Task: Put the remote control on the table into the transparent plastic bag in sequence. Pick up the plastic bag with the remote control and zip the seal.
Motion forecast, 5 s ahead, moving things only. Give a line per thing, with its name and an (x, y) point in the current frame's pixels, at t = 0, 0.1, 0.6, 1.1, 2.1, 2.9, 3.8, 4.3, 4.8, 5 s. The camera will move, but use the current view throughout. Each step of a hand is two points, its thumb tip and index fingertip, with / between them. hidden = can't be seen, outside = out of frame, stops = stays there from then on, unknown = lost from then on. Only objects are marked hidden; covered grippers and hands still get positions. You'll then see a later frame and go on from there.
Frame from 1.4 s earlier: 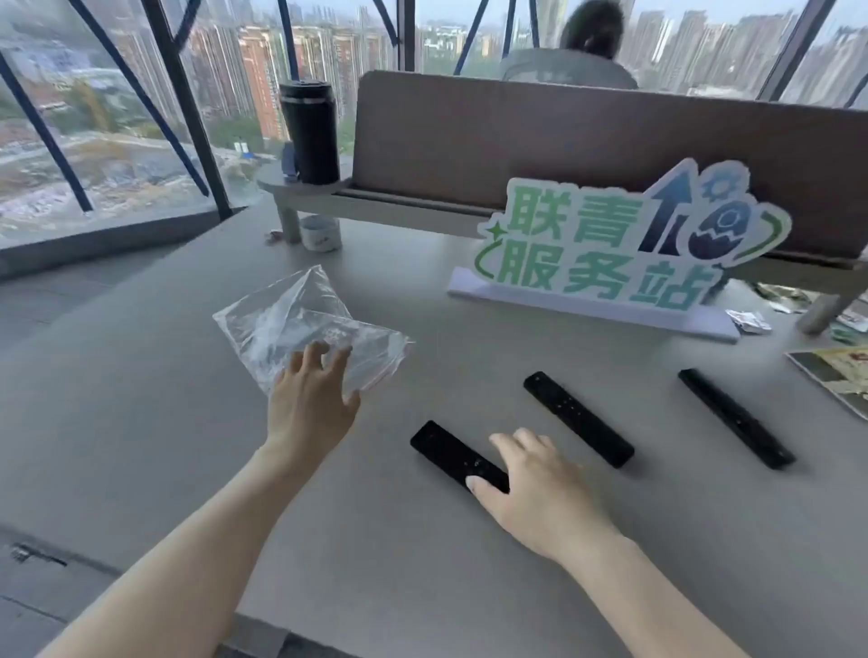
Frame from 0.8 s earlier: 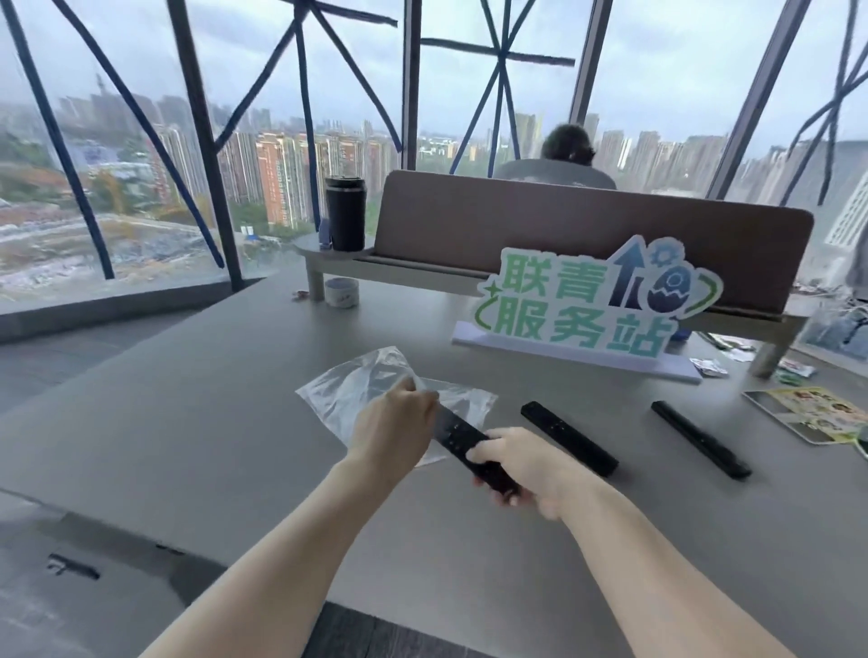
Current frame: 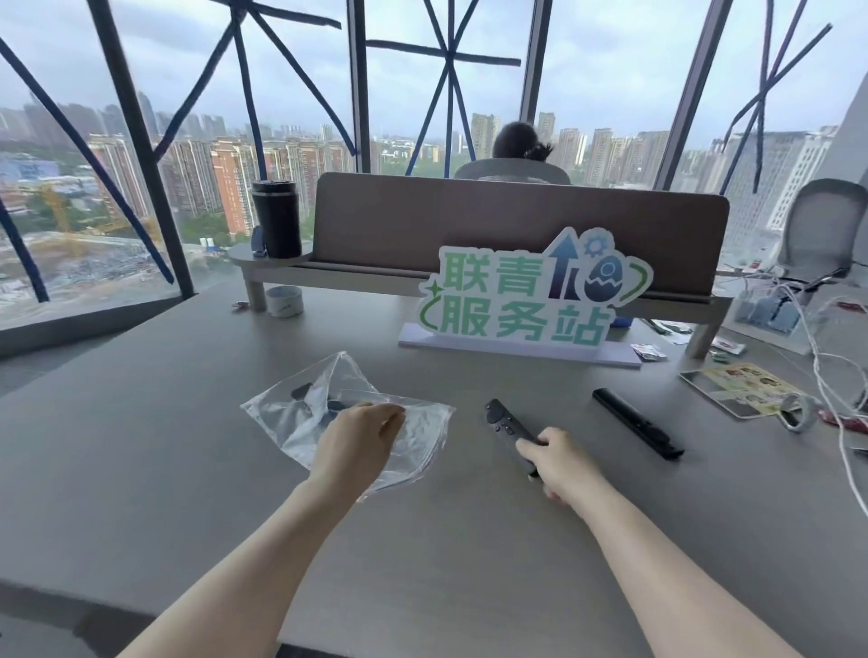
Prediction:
transparent plastic zip bag: (346, 423) (353, 418) (415, 421) (419, 432) (416, 446) (540, 429) (592, 436) (558, 434) (467, 405) (442, 402)
black remote control: (518, 436) (527, 432) (483, 456) (483, 456) hidden hidden hidden hidden hidden hidden
left hand: (398, 412)/(404, 415) (420, 403)/(422, 415) (491, 390)/(497, 388) (469, 409)/(472, 422) (395, 502)/(430, 454) (451, 312)/(458, 306) (565, 290)/(568, 297) (510, 282)/(516, 296) (386, 271)/(393, 281) (346, 260)/(351, 267)
right hand: (520, 443)/(534, 458) (548, 435)/(555, 452) (579, 446)/(561, 446) (638, 448)/(644, 461) (523, 436)/(503, 421) (633, 288)/(616, 298) (582, 287)/(587, 300) (597, 303)/(596, 317) (591, 313)/(594, 331) (549, 292)/(579, 317)

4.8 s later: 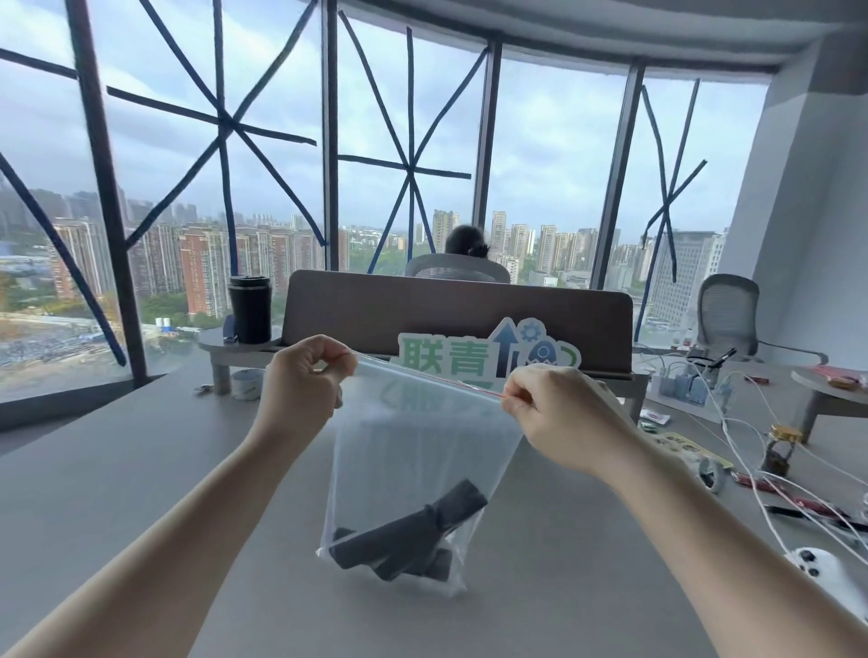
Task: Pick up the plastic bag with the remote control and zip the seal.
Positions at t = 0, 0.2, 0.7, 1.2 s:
transparent plastic zip bag: (414, 472) (391, 470) (277, 410) (235, 448)
left hand: (347, 360)/(353, 369) (314, 352)/(319, 358) (208, 329)/(214, 328) (152, 469)/(158, 468)
right hand: (507, 392)/(511, 406) (473, 376)/(496, 395) (328, 322)/(346, 335) (263, 480)/(273, 483)

